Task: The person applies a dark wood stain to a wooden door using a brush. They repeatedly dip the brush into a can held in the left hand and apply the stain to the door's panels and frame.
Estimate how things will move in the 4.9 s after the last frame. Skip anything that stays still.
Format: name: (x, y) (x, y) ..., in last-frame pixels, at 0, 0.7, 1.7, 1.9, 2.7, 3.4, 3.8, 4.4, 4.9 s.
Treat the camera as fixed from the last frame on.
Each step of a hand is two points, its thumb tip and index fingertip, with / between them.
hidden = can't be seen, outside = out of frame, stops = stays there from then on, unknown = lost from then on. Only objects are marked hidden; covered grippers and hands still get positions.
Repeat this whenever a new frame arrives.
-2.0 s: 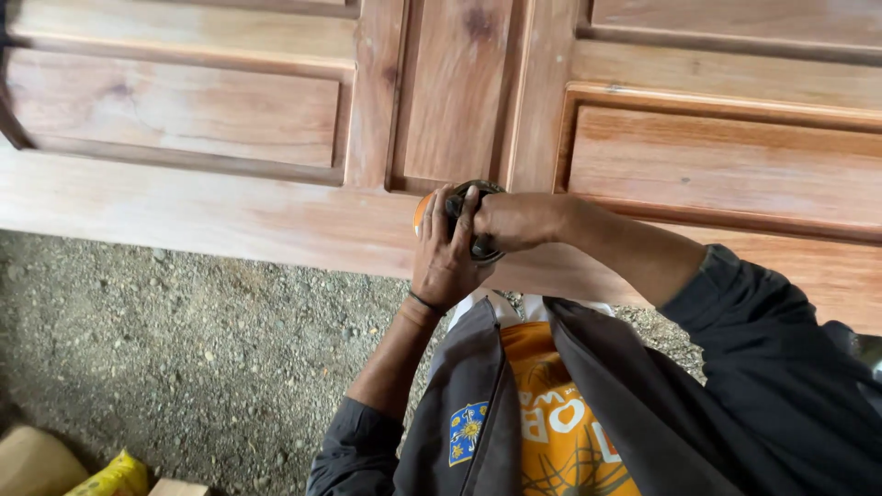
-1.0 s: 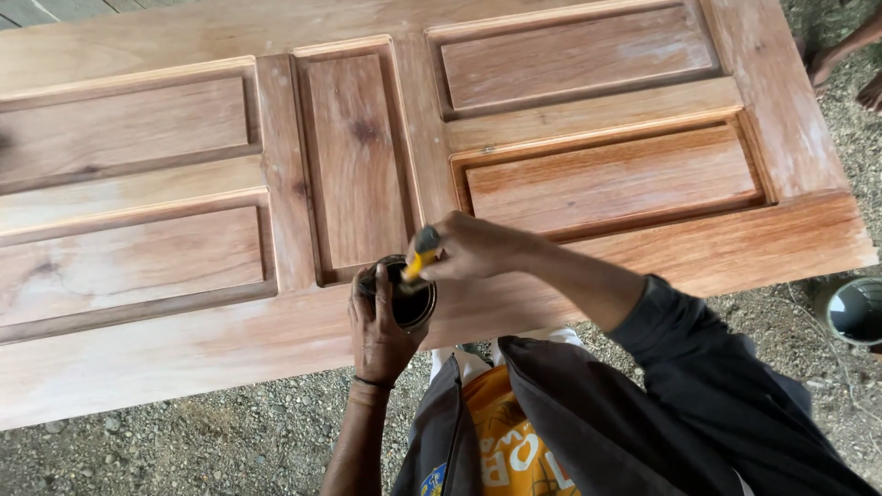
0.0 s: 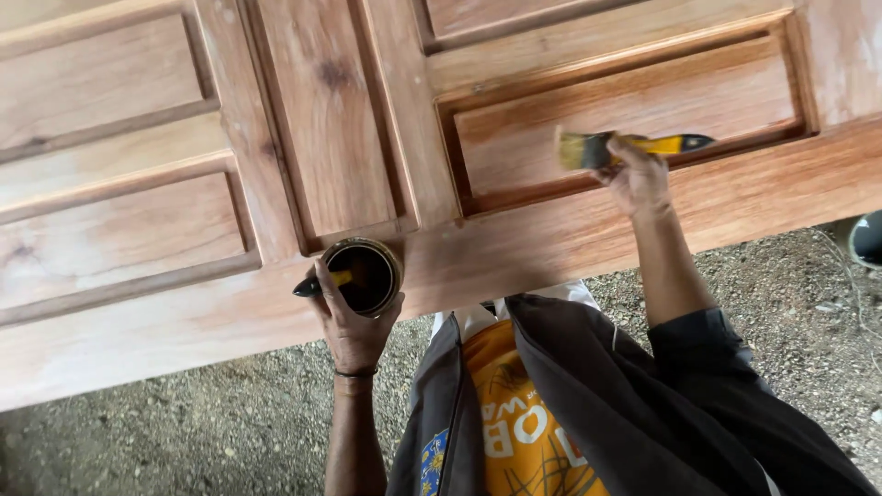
orange can of wood stain: (362, 274) (359, 282) (359, 280) (359, 281) (361, 280) (362, 280) (366, 276) (411, 272) (414, 276)
wide yellow-handled paintbrush: (631, 147) (513, 117) (523, 94) (513, 110) (528, 139) (475, 157) (699, 103) (616, 115) (559, 115)
small yellow and black paintbrush: (321, 282) (316, 298) (323, 294) (324, 295) (321, 296) (322, 295) (324, 293) (373, 288) (375, 294)
left hand: (399, 299)/(321, 263) (398, 307)/(312, 277) (400, 300)/(316, 274) (400, 301)/(315, 274) (398, 305)/(317, 280) (399, 308)/(316, 278) (405, 304)/(315, 274) (445, 291)/(359, 273) (447, 292)/(360, 279)
right hand: (606, 138)/(611, 135) (486, 121)/(491, 114) (508, 100)/(513, 90) (503, 108)/(520, 91) (516, 138)/(526, 124) (464, 163)/(467, 142) (682, 105)/(693, 89) (608, 115)/(617, 100) (562, 113)/(560, 99)

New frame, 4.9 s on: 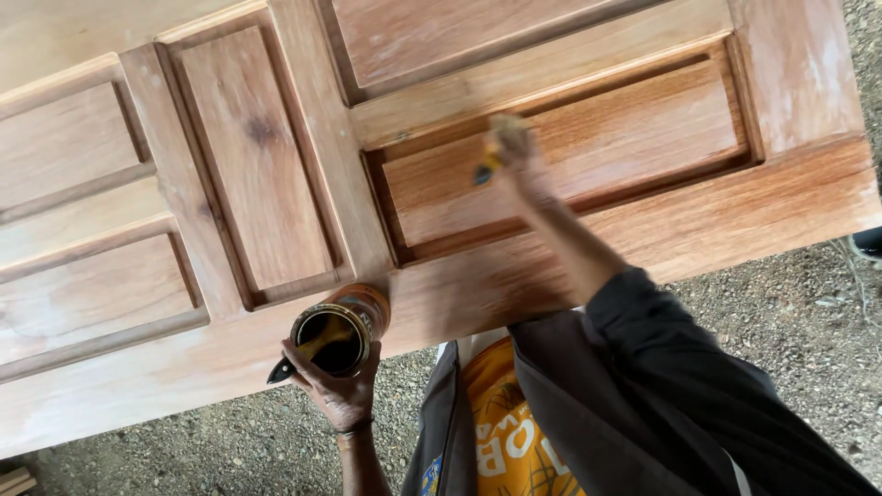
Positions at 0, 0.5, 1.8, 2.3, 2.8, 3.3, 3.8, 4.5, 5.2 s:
wide yellow-handled paintbrush: (493, 152) (636, 99) (724, 104) (736, 103) (660, 132) (739, 128) (588, 189) (764, 156) (735, 164)
right hand: (496, 149)/(494, 135) (638, 103)/(634, 85) (700, 106)/(704, 95) (725, 108)/(728, 96) (647, 139)/(655, 133) (720, 130)/(724, 119) (581, 190)/(583, 179) (746, 157)/(753, 150) (729, 164)/(732, 161)

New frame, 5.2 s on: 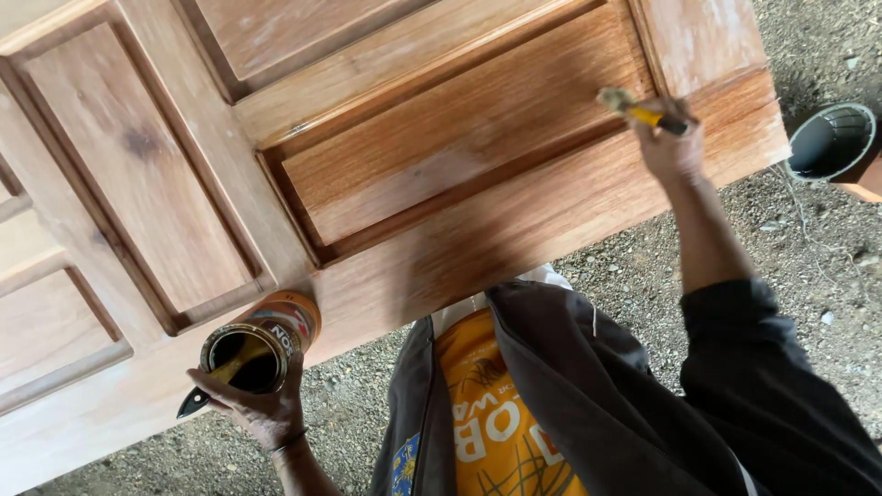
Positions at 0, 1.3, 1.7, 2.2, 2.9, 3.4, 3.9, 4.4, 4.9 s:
orange can of wood stain: (259, 349) (252, 348) (237, 350) (230, 363) (218, 370) (199, 382) (225, 363) stops
wide yellow-handled paintbrush: (644, 113) (562, 139) (438, 194) (240, 380) (244, 380) (234, 393) (232, 405) (246, 376) (438, 207)
small yellow and black paintbrush: (216, 380) (212, 376) (205, 364) (220, 354) (206, 355) (214, 350) (222, 345) (228, 335) (195, 361)
left hand: (297, 354)/(188, 372) (296, 353)/(190, 364) (289, 353)/(188, 350) (288, 364)/(206, 345) (222, 361)/(208, 346) (215, 357)/(154, 364) (229, 356)/(212, 339) (235, 347)/(220, 332) (208, 350)/(186, 341)
right hand: (639, 113)/(640, 110) (558, 142)/(568, 133) (419, 212)/(419, 196) (237, 406)/(243, 380) (238, 390)/(241, 392) (231, 397)/(227, 408) (216, 425)/(238, 412) (240, 388)/(239, 390) (407, 220)/(419, 196)

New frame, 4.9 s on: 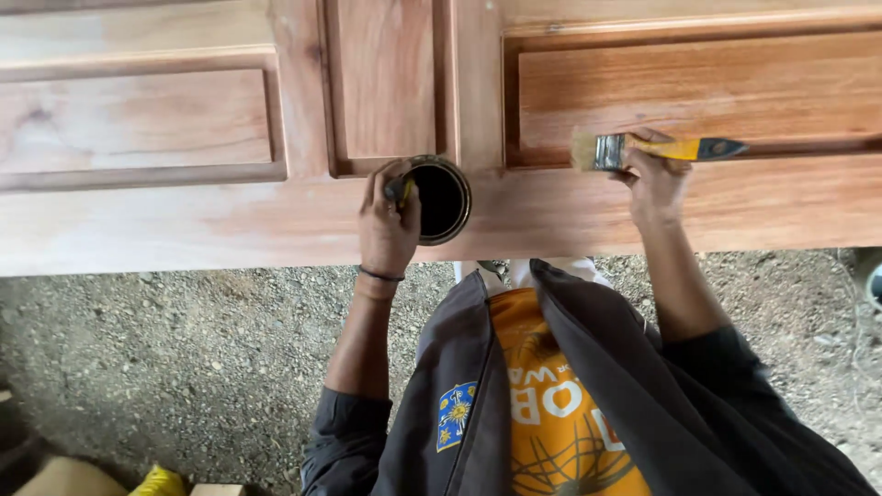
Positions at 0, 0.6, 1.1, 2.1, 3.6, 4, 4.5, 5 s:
orange can of wood stain: (427, 200) (435, 207) (435, 210) (441, 209) (430, 212) (406, 211) (393, 217) (405, 207)
wide yellow-handled paintbrush: (655, 150) (752, 145) (540, 143) (589, 125) outside (763, 62) (560, 8) (647, 24)
small yellow and black paintbrush: (400, 190) (409, 196) (410, 202) (413, 201) (392, 215) (368, 217) (353, 228) (362, 218)
left hand: (413, 186)/(407, 165) (420, 188)/(414, 157) (420, 196)/(413, 164) (422, 196)/(412, 168) (405, 203)/(393, 181) (384, 204)/(367, 184) (368, 208)/(351, 186) (382, 199)/(366, 178)
right hand: (613, 153)/(636, 135) (729, 140)/(759, 124) (525, 147)/(531, 123) (617, 115)/(611, 108) (868, 73)/outside (758, 72)/(764, 44) (540, 12)/outside (621, 30)/(630, 2)

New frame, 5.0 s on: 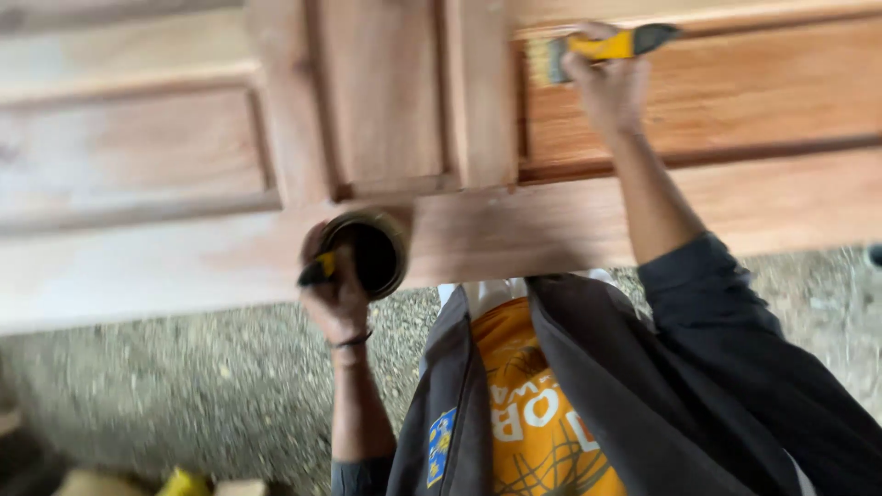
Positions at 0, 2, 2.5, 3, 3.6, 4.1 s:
orange can of wood stain: (364, 254) (360, 314) (366, 297) (380, 302) (407, 299) (426, 300)
wide yellow-handled paintbrush: (599, 50) (709, 113) (607, 257) (773, 128) (675, 252) (790, 159)
small yellow and black paintbrush: (321, 269) (308, 340) (316, 317) (334, 323) (358, 318) (377, 320)
left hand: (340, 249)/(324, 229) (325, 321)/(304, 306) (333, 297)/(311, 284) (350, 301)/(328, 289) (377, 295)/(356, 282) (396, 301)/(376, 282)
right hand: (574, 56)/(580, 28) (700, 124)/(707, 109) (593, 260)/(598, 242) (708, 148)/(723, 138) (651, 252)/(662, 240) (759, 204)/(781, 157)

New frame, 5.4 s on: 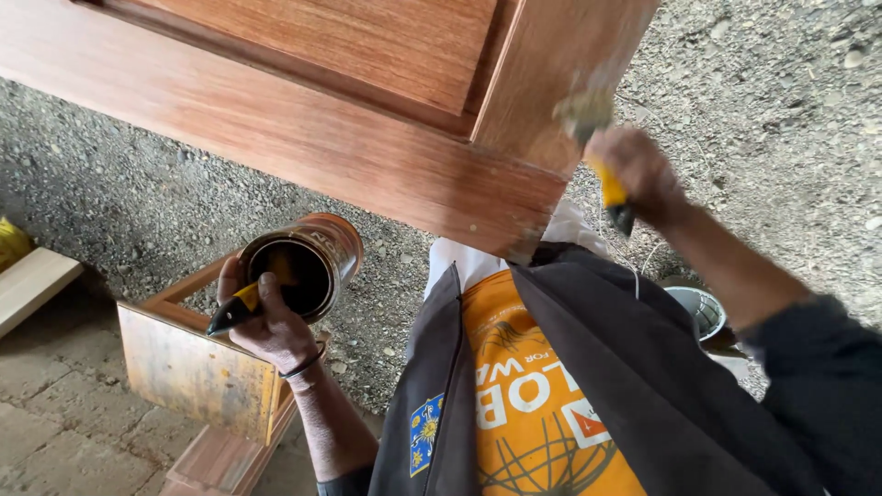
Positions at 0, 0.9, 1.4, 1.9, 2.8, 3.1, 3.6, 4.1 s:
orange can of wood stain: (299, 271) (306, 291) (313, 317) (324, 415) (416, 340) (442, 302) (485, 259) (477, 235)
wide yellow-handled paintbrush: (601, 158) (622, 69) (570, 223) (576, 280) (709, 48) (647, 317) (556, 276) (642, 232)
small yellow and black paintbrush: (243, 303) (253, 328) (265, 354) (282, 456) (398, 353) (448, 296) (495, 247) (513, 213)
left hand: (260, 279)/(230, 264) (272, 302)/(241, 289) (279, 323)/(248, 318) (295, 429)/(267, 421) (392, 336)/(364, 312) (444, 288)/(412, 253) (519, 229)/(461, 196) (510, 205)/(479, 165)
right hand: (594, 158)/(592, 152) (627, 63)/(616, 63) (568, 235)/(554, 210) (567, 285)/(564, 269) (667, 99)/(647, 73) (645, 334)/(569, 333) (562, 268)/(572, 268) (632, 252)/(637, 248)

